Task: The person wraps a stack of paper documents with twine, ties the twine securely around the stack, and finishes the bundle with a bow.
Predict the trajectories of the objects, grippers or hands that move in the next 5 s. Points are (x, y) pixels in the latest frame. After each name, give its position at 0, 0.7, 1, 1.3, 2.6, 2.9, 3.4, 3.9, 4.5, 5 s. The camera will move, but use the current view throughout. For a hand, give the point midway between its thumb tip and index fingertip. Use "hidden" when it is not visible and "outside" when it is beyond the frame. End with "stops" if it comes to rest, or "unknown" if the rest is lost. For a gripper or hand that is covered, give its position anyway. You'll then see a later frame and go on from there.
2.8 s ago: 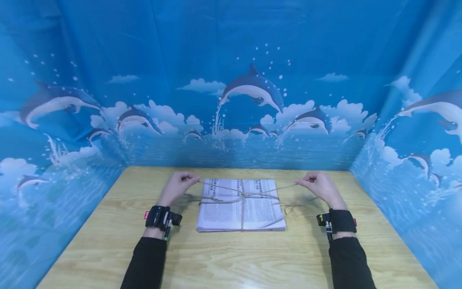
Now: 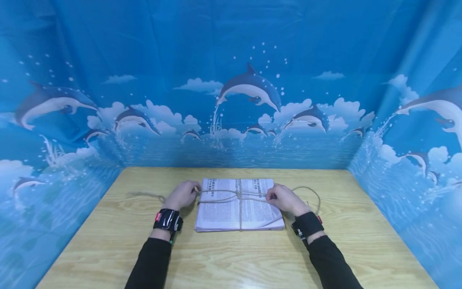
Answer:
left hand: (198, 191) (205, 190) (207, 193) (206, 194) (203, 192) (204, 193) (201, 185) (201, 186) (199, 196) (197, 209)
right hand: (267, 201) (265, 198) (270, 202) (274, 201) (271, 209) (272, 223) (273, 220) (274, 216) (278, 212) (276, 205)

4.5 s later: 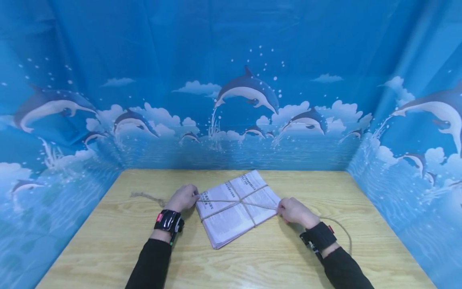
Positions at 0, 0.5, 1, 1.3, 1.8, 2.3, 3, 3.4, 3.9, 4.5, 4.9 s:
left hand: (198, 197) (195, 211) (205, 204) (205, 204) (206, 203) (204, 201) (204, 208) (203, 207) (193, 201) (205, 182) (211, 174)
right hand: (277, 214) (274, 207) (270, 213) (268, 210) (266, 201) (266, 200) (267, 199) (268, 202) (277, 197) (264, 172) (255, 169)

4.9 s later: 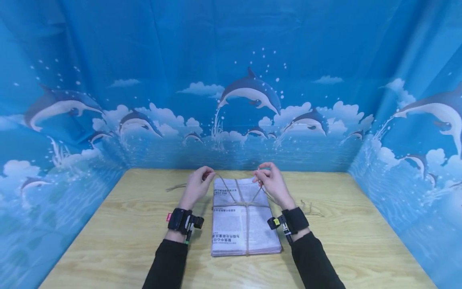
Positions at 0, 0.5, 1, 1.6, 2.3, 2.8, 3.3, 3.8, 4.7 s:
left hand: (214, 174) (227, 174) (233, 176) (233, 175) (240, 183) stops
right hand: (257, 169) (244, 174) (234, 179) (240, 177) (240, 176) (241, 176) (240, 176) (243, 173) (245, 176)

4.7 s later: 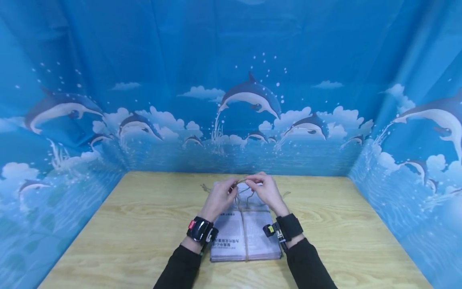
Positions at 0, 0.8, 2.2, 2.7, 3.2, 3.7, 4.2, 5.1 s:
left hand: (239, 185) (235, 181) (241, 180) (243, 182) (239, 187) (237, 185) (238, 181) (217, 186)
right hand: (245, 180) (251, 171) (242, 181) (245, 181) (247, 176) (245, 180) (248, 178) (257, 174)

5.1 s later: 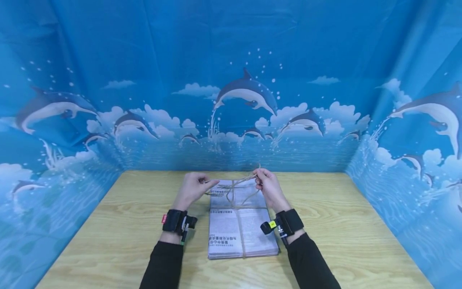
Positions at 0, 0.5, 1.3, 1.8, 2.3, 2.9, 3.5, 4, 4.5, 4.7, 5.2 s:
left hand: (213, 184) (191, 185) (165, 200) (169, 200) (204, 195) (219, 201) (216, 204) (209, 209) (211, 206) (208, 207) (201, 200)
right hand: (254, 172) (260, 171) (294, 172) (300, 177) (258, 193) (251, 202) (256, 201) (263, 204) (266, 204) stops

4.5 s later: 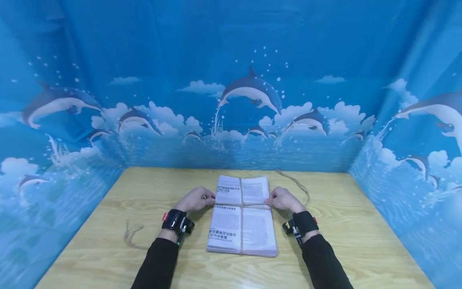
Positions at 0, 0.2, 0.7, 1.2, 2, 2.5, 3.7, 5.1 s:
left hand: (214, 203) (211, 204) (204, 197) (202, 187) (226, 183) (238, 172) (234, 175) (234, 176)
right hand: (268, 203) (268, 203) (271, 201) (284, 198) (277, 195) (275, 184) (287, 164) (242, 161)

